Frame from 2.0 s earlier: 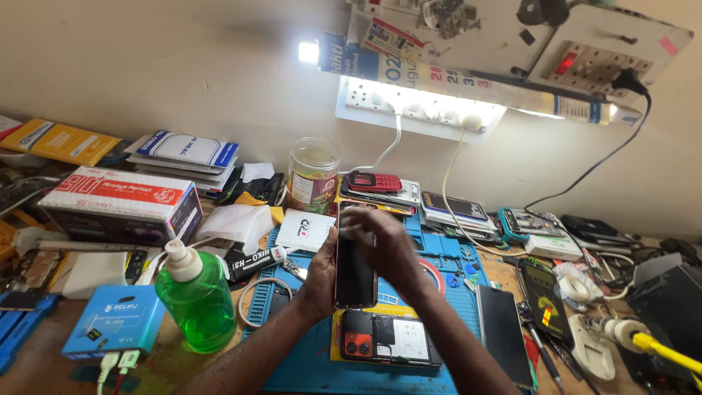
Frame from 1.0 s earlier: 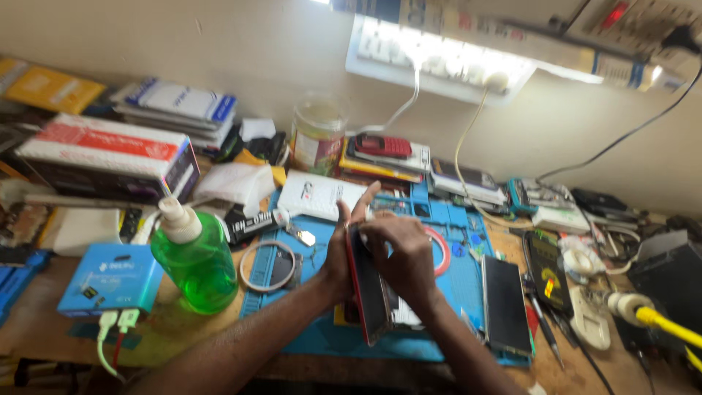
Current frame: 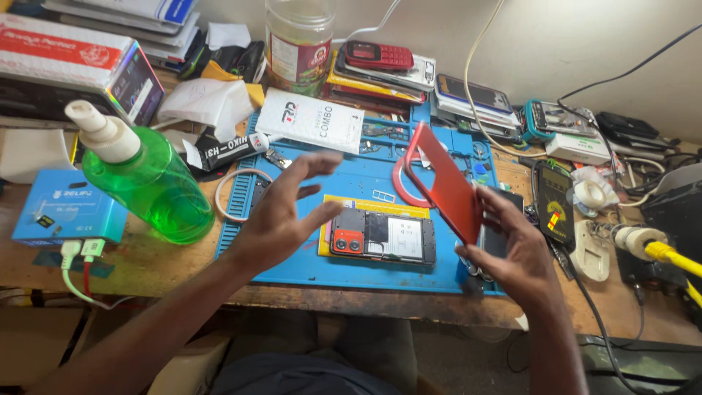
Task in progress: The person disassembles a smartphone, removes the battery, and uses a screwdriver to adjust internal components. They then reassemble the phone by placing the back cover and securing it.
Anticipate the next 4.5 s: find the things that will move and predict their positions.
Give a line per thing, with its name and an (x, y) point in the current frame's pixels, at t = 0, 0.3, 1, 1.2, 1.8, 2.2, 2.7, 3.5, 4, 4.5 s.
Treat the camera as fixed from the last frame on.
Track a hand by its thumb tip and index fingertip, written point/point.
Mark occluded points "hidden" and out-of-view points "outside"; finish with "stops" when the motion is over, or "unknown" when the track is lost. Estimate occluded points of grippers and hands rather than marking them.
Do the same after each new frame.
red phone back cover: (444, 184) (463, 209) (502, 193) (510, 181) (449, 141) stops
thin black precision screwdriver: (563, 261) (563, 261) hidden hidden hidden (559, 254) (451, 144) (353, 115) (365, 170) (391, 187)
left hand: (344, 201)/(339, 160) (336, 266)/(337, 197) (316, 276)/(322, 205) (316, 285)/(321, 224) (291, 263)/(301, 225) (328, 257)/(333, 208) (399, 185)/(404, 187) (331, 91)/(331, 77) (346, 196)/(340, 184) (356, 222)/(336, 198)
right hand: (455, 249)/(481, 184) (470, 274)/(488, 214) (511, 234)/(549, 204) (531, 213)/(561, 187) (528, 182)/(533, 168) (551, 269)/(562, 253) (448, 156)/(471, 129) (369, 142)/(391, 105) (395, 186)/(425, 148) (416, 208)/(452, 175)

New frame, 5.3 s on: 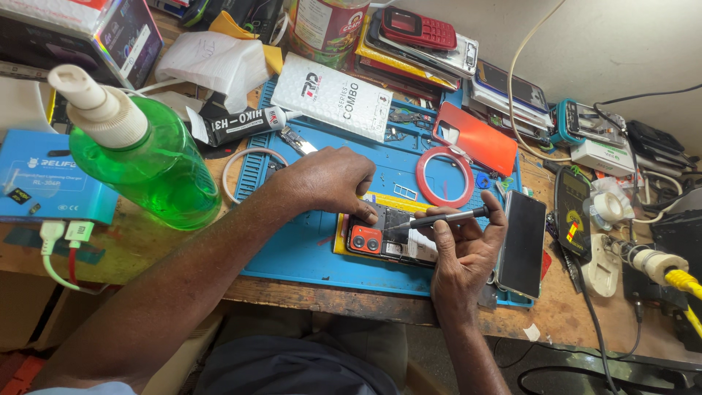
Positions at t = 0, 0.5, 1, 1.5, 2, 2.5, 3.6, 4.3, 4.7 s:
thin black precision screwdriver: (439, 218) (441, 220) (440, 222) (418, 222) (408, 219) (419, 215) (411, 212) (425, 208) (444, 171)
left hand: (372, 228)/(352, 196) (372, 229)/(352, 197) (373, 229)/(353, 196) (372, 231)/(352, 197) (371, 232)/(357, 195) (358, 258)/(365, 200) (350, 258)/(374, 221) (352, 260)/(371, 221) (356, 257)/(367, 214)
right hand: (441, 224)/(485, 193) (441, 227)/(486, 196) (439, 229)/(485, 199) (404, 229)/(440, 196) (404, 220)/(421, 182) (408, 221)/(430, 181) (393, 228)/(419, 185) (413, 214)/(450, 171) (427, 179)/(468, 141)

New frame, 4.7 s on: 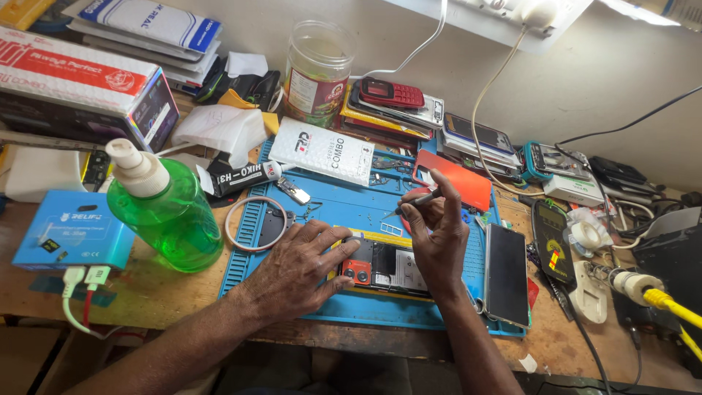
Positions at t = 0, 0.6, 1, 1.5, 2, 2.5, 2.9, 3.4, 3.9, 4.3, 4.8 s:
thin black precision screwdriver: (418, 201) (429, 239) (426, 262) (426, 264) (400, 278) (398, 268) (398, 262) (389, 264) (392, 263) (388, 266) (441, 218)
left hand: (349, 285)/(355, 245) (346, 286)/(357, 257) (347, 284)/(359, 263) (346, 285)/(358, 264) (347, 286)/(360, 263) (347, 288)/(360, 265) (346, 286)/(359, 263) (348, 285)/(360, 262) (348, 286)/(357, 254) (343, 285)/(351, 238) (340, 290)/(349, 235)
right hand: (406, 209)/(433, 173) (427, 240)/(467, 205) (417, 266)/(456, 232) (417, 271)/(455, 235) (393, 290)/(414, 259) (385, 276)/(402, 243) (388, 273)/(397, 242) (384, 274)/(395, 239) (381, 277)/(392, 242) (378, 272)/(396, 233) (416, 222)/(450, 185)

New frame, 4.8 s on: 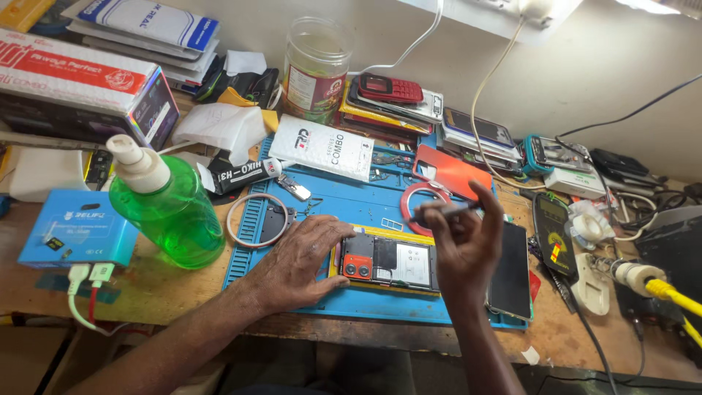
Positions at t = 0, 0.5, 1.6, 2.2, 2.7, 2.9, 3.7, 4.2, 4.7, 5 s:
thin black precision screwdriver: (444, 213) (396, 193) (391, 205) (404, 207) (404, 207) (404, 206) (376, 214) stops
left hand: (344, 285)/(352, 229) (347, 286)/(349, 220) (345, 284)/(345, 213) (346, 284)/(352, 232) stops
right hand: (420, 217)/(454, 180) (390, 194)/(414, 159) (387, 197)/(412, 170) (400, 197)/(426, 173) (399, 198)/(424, 173) (400, 199)/(426, 173) (373, 216)/(377, 180) (379, 212)/(384, 176) (371, 214)/(380, 176) (370, 216)/(377, 172)

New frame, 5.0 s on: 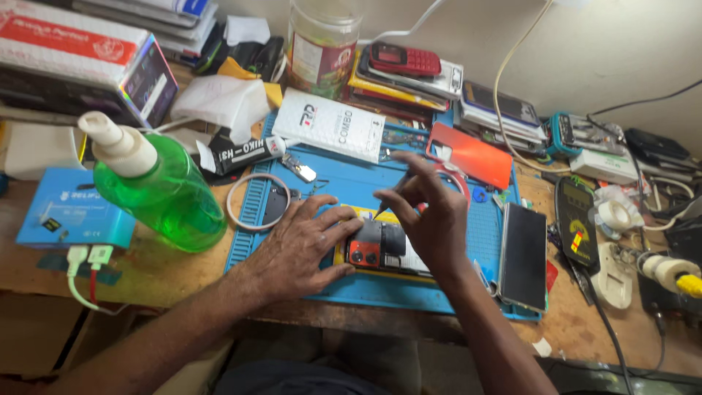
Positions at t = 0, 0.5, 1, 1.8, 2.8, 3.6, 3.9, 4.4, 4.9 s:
thin black precision screwdriver: (389, 201) (389, 203) (420, 184) (431, 203) (426, 200) (425, 200) (427, 201) (409, 215) (404, 213)
right hand: (379, 204)/(387, 157) (380, 206)/(394, 158) (412, 186)/(440, 146) (420, 197)/(454, 165) (419, 193)/(449, 163) (417, 193)/(451, 163) (416, 196)/(452, 164) (397, 217)/(420, 182) (393, 209)/(405, 175)

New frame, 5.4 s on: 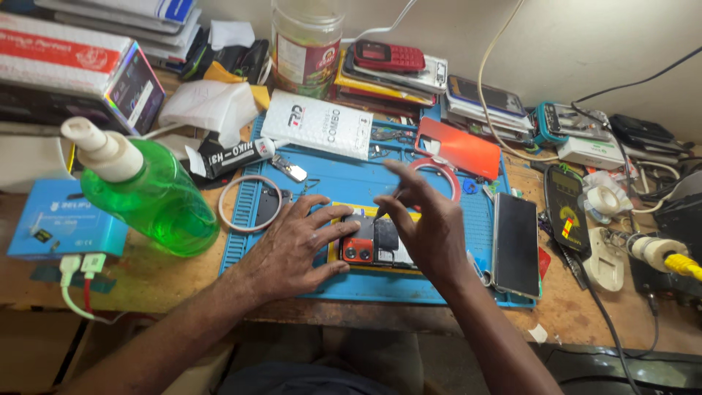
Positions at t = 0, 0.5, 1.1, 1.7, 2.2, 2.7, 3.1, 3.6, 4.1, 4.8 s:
thin black precision screwdriver: (387, 206) (386, 207) (386, 211) (416, 190) (406, 181) (386, 208) (387, 207) (389, 206) (387, 208) (365, 213)
left hand: (344, 271)/(356, 226) (344, 270)/(356, 227) (342, 273)/(349, 217) (341, 273)/(347, 212) (344, 275)/(349, 214) (339, 272)/(342, 215) (339, 270)/(339, 225) (340, 268)/(343, 234) (339, 273)/(342, 206) (341, 269)/(343, 209)
right hand: (380, 201)/(387, 163) (381, 203)/(388, 162) (383, 208)/(392, 165) (397, 199)/(420, 156) (399, 184)/(426, 145) (379, 202)/(407, 167) (380, 200)/(408, 168) (382, 202)/(412, 168) (379, 208)/(411, 172) (355, 227)/(362, 186)

